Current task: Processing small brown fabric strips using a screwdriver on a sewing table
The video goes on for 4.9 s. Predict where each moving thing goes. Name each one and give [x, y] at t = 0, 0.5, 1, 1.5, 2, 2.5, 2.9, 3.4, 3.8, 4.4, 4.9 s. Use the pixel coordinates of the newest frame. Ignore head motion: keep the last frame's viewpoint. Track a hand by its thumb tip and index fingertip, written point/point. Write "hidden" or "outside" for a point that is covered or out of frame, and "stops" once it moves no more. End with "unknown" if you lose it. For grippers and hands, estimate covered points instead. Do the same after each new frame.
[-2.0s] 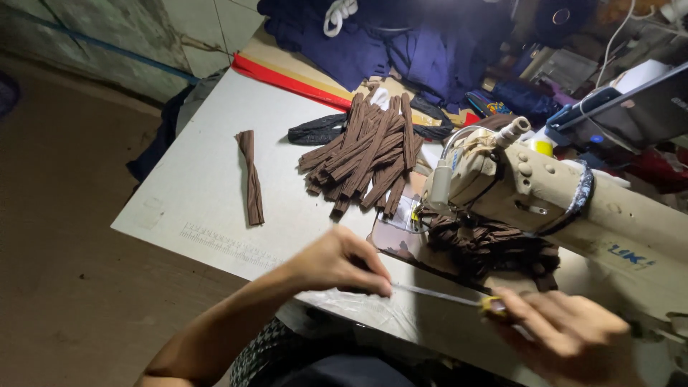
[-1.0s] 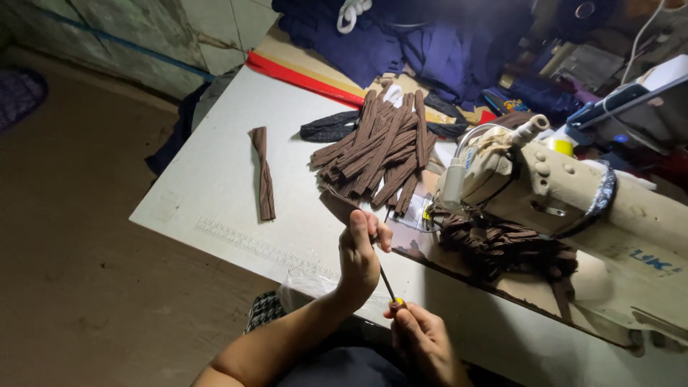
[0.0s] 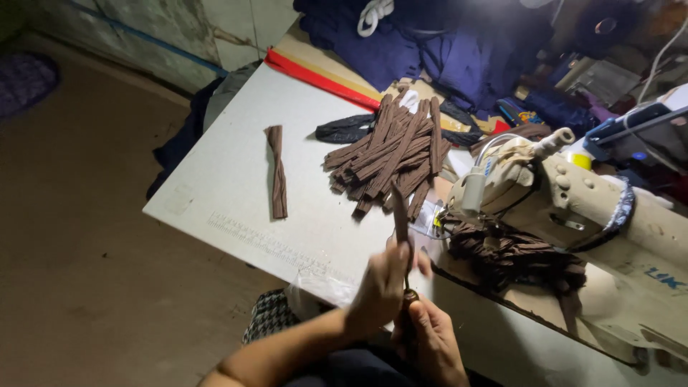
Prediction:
screwdriver with yellow and black handle: [407, 288] [391, 289] [396, 287] [388, 287] [494, 288] [502, 302] [485, 316] [441, 305] [434, 288] [414, 282] [460, 299]
brown fabric strip: [402, 226] [373, 218] [385, 232] [371, 214] [418, 319] [410, 350] [417, 169] hidden hidden hidden hidden
brown fabric strip: [277, 172] [277, 172] [277, 172] [277, 172] [277, 172] [277, 172] [277, 172] [285, 171] [352, 219] [304, 230] [359, 252]
left hand: [398, 244]/[417, 268] [367, 210]/[398, 217] [383, 237]/[416, 248] [376, 222]/[399, 225] [403, 322]/[401, 322] [385, 372]/[403, 367] [416, 174]/[435, 171] [292, 159]/[284, 164] [354, 229]/[358, 218] [339, 220]/[328, 207] [361, 243]/[365, 228]
right hand: [414, 304]/[403, 320] [406, 311]/[385, 316] [403, 295]/[392, 317] [406, 302]/[386, 325] [430, 321]/[455, 312] [441, 357]/[468, 340] [424, 346]/[453, 348] [406, 344]/[427, 346] [401, 326]/[415, 326] [400, 318]/[393, 310] [474, 320]/[477, 303]

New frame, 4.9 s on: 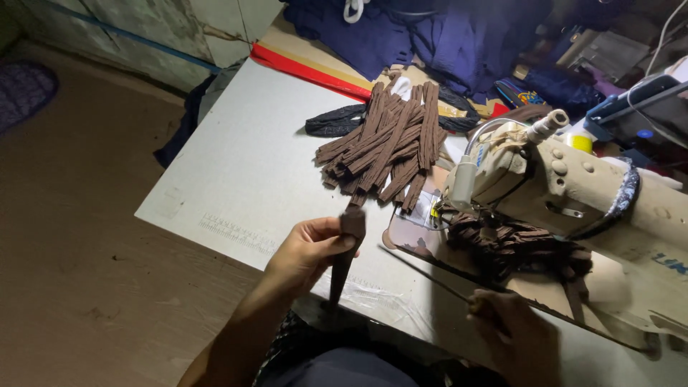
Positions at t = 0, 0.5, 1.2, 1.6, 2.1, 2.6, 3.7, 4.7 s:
screwdriver with yellow and black handle: [457, 295] [476, 289] [467, 285] [467, 287] [466, 292] [471, 299] [438, 268] [384, 283]
brown fabric strip: [345, 254] [351, 250] [347, 251] [346, 251] [361, 262] [355, 279] [367, 194] [342, 204]
left hand: [351, 243]/[355, 227] [356, 239]/[355, 215] [355, 237]/[351, 217] [355, 241]/[351, 218] [379, 268]/[377, 261] [364, 275]/[371, 268] [344, 209]/[362, 222] [353, 222]/[377, 243]
right hand: [473, 315]/[474, 298] [500, 304]/[509, 286] [490, 297]/[499, 279] [491, 297]/[499, 279] [494, 301]/[502, 283] [499, 303]/[505, 283] [453, 296]/[462, 280] [394, 308]/[377, 308]

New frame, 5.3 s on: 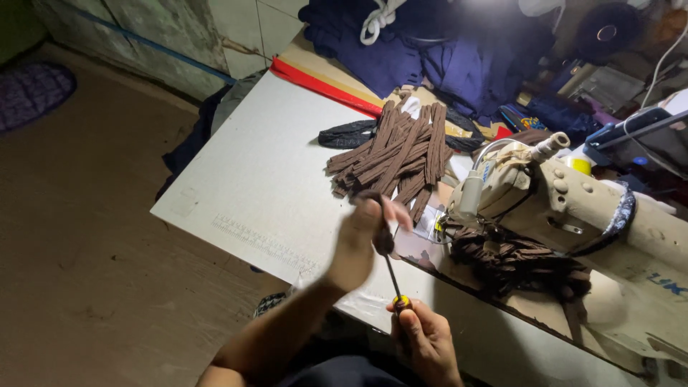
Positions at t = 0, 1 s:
screwdriver with yellow and black handle: [396, 286] [414, 299]
brown fabric strip: [380, 223] [412, 226]
left hand: [367, 209]/[400, 220] [424, 254]/[443, 269]
right hand: [406, 312]/[388, 311] [432, 325]/[407, 325]

